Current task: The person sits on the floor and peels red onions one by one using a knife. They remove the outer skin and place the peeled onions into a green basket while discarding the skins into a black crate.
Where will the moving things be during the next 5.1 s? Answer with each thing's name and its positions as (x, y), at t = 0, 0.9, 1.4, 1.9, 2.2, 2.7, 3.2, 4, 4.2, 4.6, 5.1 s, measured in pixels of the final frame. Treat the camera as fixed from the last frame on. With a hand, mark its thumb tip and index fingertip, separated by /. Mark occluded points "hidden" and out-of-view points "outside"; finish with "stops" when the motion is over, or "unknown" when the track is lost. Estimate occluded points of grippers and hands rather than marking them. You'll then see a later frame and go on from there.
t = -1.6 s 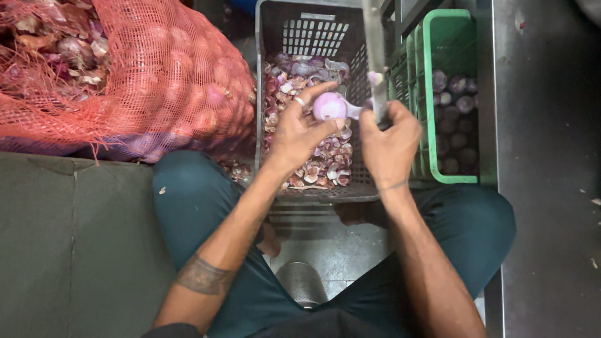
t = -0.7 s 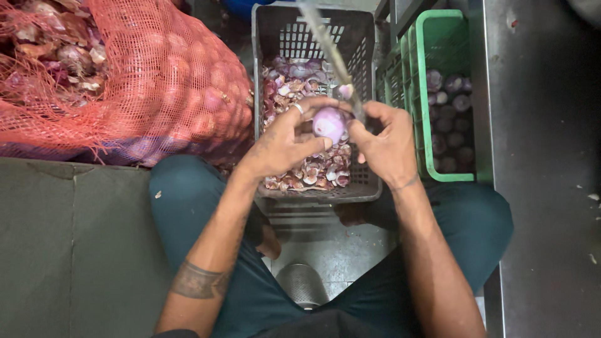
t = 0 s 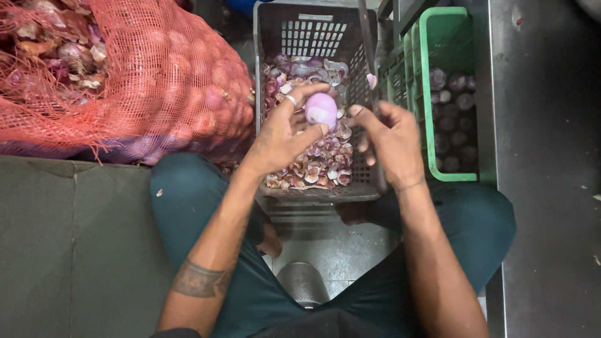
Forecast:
long kitchen knife: (370, 68) (302, 120) (347, 101) (398, 80) (374, 84) (349, 107) (357, 110) (339, 68) (344, 72) (355, 78) (364, 88)
red onion: (321, 111) (398, 83) hidden hidden hidden hidden hidden hidden hidden hidden hidden
red onion: hidden hidden hidden hidden hidden hidden (48, 8) (321, 110) (321, 110) (319, 104) (336, 118)
left hand: (326, 130)/(325, 85) (411, 106)/(396, 45) (354, 47)/(384, 58) (322, 114)/(359, 122) (105, 24)/outside (140, 23)/outside (84, 17)/outside (295, 87)/(333, 116) (302, 85)/(331, 100) (326, 120)/(316, 86) (313, 101)/(328, 106)
right hand: (355, 111)/(352, 120) (309, 151)/(308, 138) (321, 154)/(322, 148) (405, 90)/(383, 91) (384, 94)/(364, 104) (368, 98)/(341, 115) (374, 100)/(348, 119) (329, 130)/(342, 110) (334, 127)/(341, 121) (342, 124)/(349, 118) (337, 136)/(344, 98)

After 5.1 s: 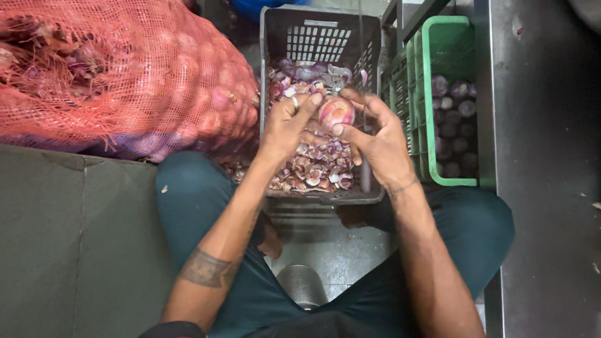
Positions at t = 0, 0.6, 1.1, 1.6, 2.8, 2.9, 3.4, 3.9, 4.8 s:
long kitchen knife: (363, 84) (340, 75) (328, 84) (314, 90) (367, 66) (350, 68) (322, 88) (316, 91) (313, 89)
red onion: (336, 114) (324, 118) (302, 120) (310, 129) (323, 110) (317, 106) (311, 118) (316, 119) (326, 116)
left hand: (315, 97)/(329, 103) (311, 91)/(337, 96) (291, 103)/(310, 105) (302, 109)/(315, 114) (311, 93)/(327, 99) (305, 88)/(322, 91) (297, 97)/(315, 98) (303, 101)/(319, 110) (315, 99)/(335, 111)
right hand: (336, 130)/(344, 95) (346, 116)/(346, 104) (326, 130)/(335, 136) (307, 147)/(325, 140) (362, 100)/(361, 124) (370, 102)/(360, 125) (308, 146)/(341, 134) (310, 145)/(329, 133) (330, 121)/(341, 146)

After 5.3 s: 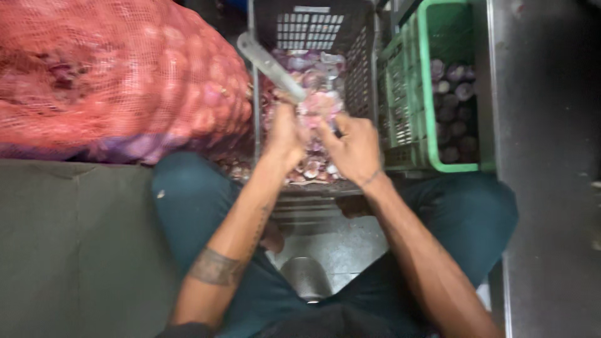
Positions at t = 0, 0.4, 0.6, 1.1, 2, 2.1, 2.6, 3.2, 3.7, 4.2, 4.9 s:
long kitchen knife: (293, 89) (334, 112) (342, 127) (341, 157) (351, 51) (340, 66) (349, 69) (363, 69) (367, 68) (345, 77) (339, 77)
red onion: (314, 115) hidden hidden hidden (318, 90) (320, 98) (326, 103) (335, 106) (332, 99) (326, 115) (324, 111)
left hand: (291, 92)/(308, 91) (275, 109)/(253, 100) (284, 62)/(280, 54) (306, 89)/(308, 83) (316, 103)/(308, 89) (321, 110)/(310, 93) (329, 117)/(314, 102) (331, 114)/(324, 103) (322, 105)/(334, 81) (326, 124)/(320, 101) (329, 116)/(325, 90)
right hand: (314, 127)/(321, 124) (350, 123)/(357, 138) (349, 137)/(372, 142) (342, 172)/(356, 167) (344, 96)/(337, 80) (339, 108)/(333, 98) (345, 111)/(339, 99) (350, 104)/(343, 98) (363, 105)/(356, 83) (344, 120)/(341, 107) (340, 116)/(340, 104)

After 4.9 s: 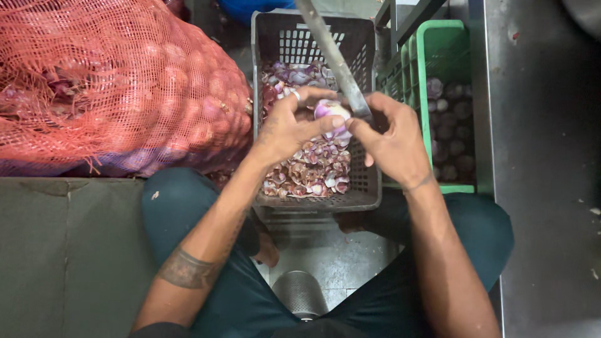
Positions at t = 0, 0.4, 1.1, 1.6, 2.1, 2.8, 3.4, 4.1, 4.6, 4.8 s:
long kitchen knife: (347, 84) (347, 85) (341, 85) (377, 74) (376, 72) (378, 80) (369, 77) (348, 76) (351, 67) (346, 71)
red onion: (332, 117) (328, 115) (323, 107) (328, 102) (325, 91) (333, 90) (331, 97) (333, 105) stops
left hand: (337, 122)/(333, 97) (336, 123)/(332, 92) (335, 123)/(323, 89) (325, 101)/(332, 82) (312, 94)/(322, 77) (318, 99)/(326, 78) (316, 105)/(334, 72) (316, 114)/(338, 77) (314, 107)/(336, 75) (316, 108)/(339, 76)
right hand: (348, 122)/(347, 111) (347, 127)/(343, 108) (341, 121)/(351, 111) (356, 104)/(361, 95) (355, 113)/(373, 102) (353, 106)/(363, 95) (373, 94)/(358, 97) (359, 100)/(358, 130) (369, 95)/(365, 125) (361, 100)/(360, 132)

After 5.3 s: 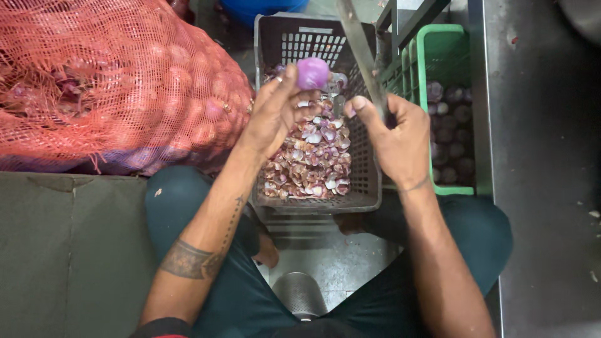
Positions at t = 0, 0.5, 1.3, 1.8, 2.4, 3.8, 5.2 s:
long kitchen knife: (370, 77) (336, 122) (304, 165) (316, 155) (345, 94) (324, 85) (360, 92)
red onion: (312, 74) (445, 125) hidden hidden hidden hidden hidden
red onion: hidden hidden hidden (21, 12) (302, 116) (318, 112) (312, 115)
left hand: (287, 66)/(315, 69) (460, 144)/(466, 82) (125, 59)/(120, 48) outside (291, 112)/(303, 102) (322, 126)/(323, 96) (317, 125)/(314, 93)
right hand: (361, 103)/(358, 110) (313, 162)/(337, 162) (312, 179)/(324, 170) (313, 168)/(338, 164) (354, 115)/(345, 125) (332, 109)/(336, 145) (358, 110)/(354, 116)

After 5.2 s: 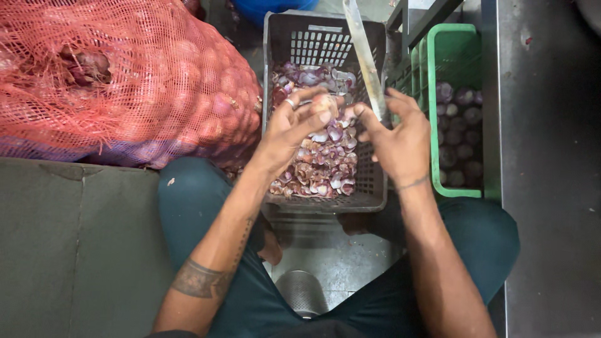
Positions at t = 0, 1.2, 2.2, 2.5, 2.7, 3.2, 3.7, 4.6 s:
long kitchen knife: (372, 84) (337, 76) (352, 79) (365, 83) (353, 79) (367, 81) (402, 81) (371, 82)
red onion: (322, 108) (332, 107) (334, 107) (338, 118) (333, 116) (334, 108) (332, 105) (323, 111)
left hand: (327, 118)/(324, 86) (326, 115)/(333, 89) (332, 122)/(330, 90) (331, 130)/(334, 101) (330, 125)/(332, 99) (329, 119)/(330, 92) (315, 104)/(332, 87) (335, 126)/(316, 95)
right hand: (369, 102)/(365, 110) (350, 105)/(337, 138) (352, 116)/(355, 106) (357, 116)/(353, 109) (349, 126)/(345, 113) (349, 123)/(353, 116) (378, 112)/(378, 116) (352, 117)/(351, 119)

